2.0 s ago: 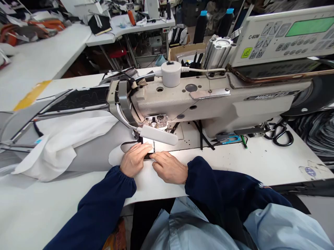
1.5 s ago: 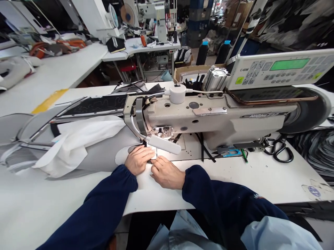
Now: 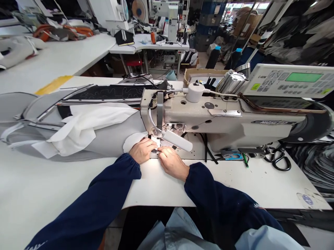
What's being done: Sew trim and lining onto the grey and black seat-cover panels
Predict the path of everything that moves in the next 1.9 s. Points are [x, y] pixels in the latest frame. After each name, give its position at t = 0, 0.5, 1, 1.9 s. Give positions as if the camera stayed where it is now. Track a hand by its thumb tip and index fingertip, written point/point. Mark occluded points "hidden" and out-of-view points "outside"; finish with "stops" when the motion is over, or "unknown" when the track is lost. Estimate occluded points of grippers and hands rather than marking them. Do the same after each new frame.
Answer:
grey and black seat cover with white lining: [83, 125] [81, 124] [84, 120] [69, 123]
left hand: [150, 146]/[158, 148] [149, 148]/[156, 149] [151, 140]/[156, 140] [153, 139]/[155, 139]

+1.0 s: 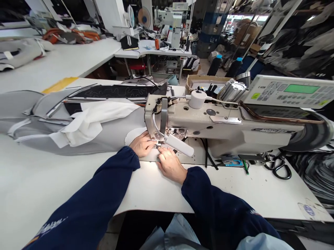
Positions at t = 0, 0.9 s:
grey and black seat cover with white lining: [89, 121] [74, 124]

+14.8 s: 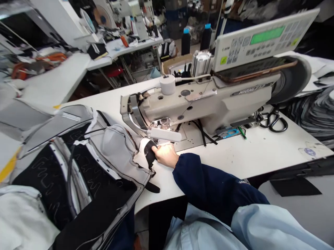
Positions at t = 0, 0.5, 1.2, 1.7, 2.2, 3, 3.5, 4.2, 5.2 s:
grey and black seat cover with white lining: [73, 174] [79, 190] [55, 237] outside outside [35, 242] [50, 210] [61, 198] [75, 183]
right hand: [159, 154]/[155, 151] [164, 152]/[159, 148] [185, 181]/[179, 178] [152, 230]/[142, 228] [128, 221]/[114, 206] [141, 183]/[139, 184] [142, 176]/[141, 176] [142, 176]/[146, 177] [155, 159]/[158, 161]

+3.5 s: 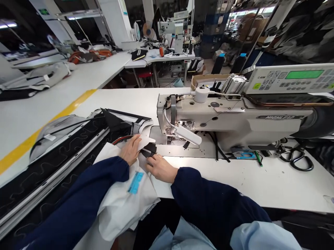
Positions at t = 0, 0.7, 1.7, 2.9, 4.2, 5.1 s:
grey and black seat cover with white lining: [76, 167] [86, 160] [99, 152] [102, 152] [93, 146] [73, 164]
left hand: [137, 149]/[142, 141] [150, 154]/[155, 150] [164, 145]/[167, 145] [165, 146]/[166, 149] [164, 145]/[167, 147] [124, 186]/[127, 173]
right hand: [150, 168]/[148, 168] [150, 168]/[152, 170] [166, 155]/[167, 159] [163, 163]/[163, 164] [147, 171]/[143, 164] unknown

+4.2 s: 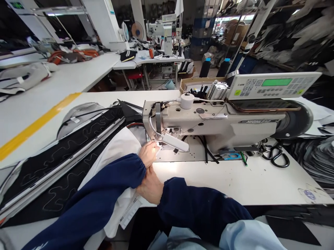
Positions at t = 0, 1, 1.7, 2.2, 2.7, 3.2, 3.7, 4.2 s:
grey and black seat cover with white lining: [76, 158] [49, 182] [71, 171] [79, 167] [79, 162] [80, 162] [69, 164] [60, 180]
left hand: [155, 151]/[158, 153] [111, 201]/[115, 184] [154, 167]/[153, 171] [150, 151]/[152, 153] [154, 155]/[155, 156] [155, 152]/[157, 153] [135, 143]/[138, 140] [106, 147]/[105, 150]

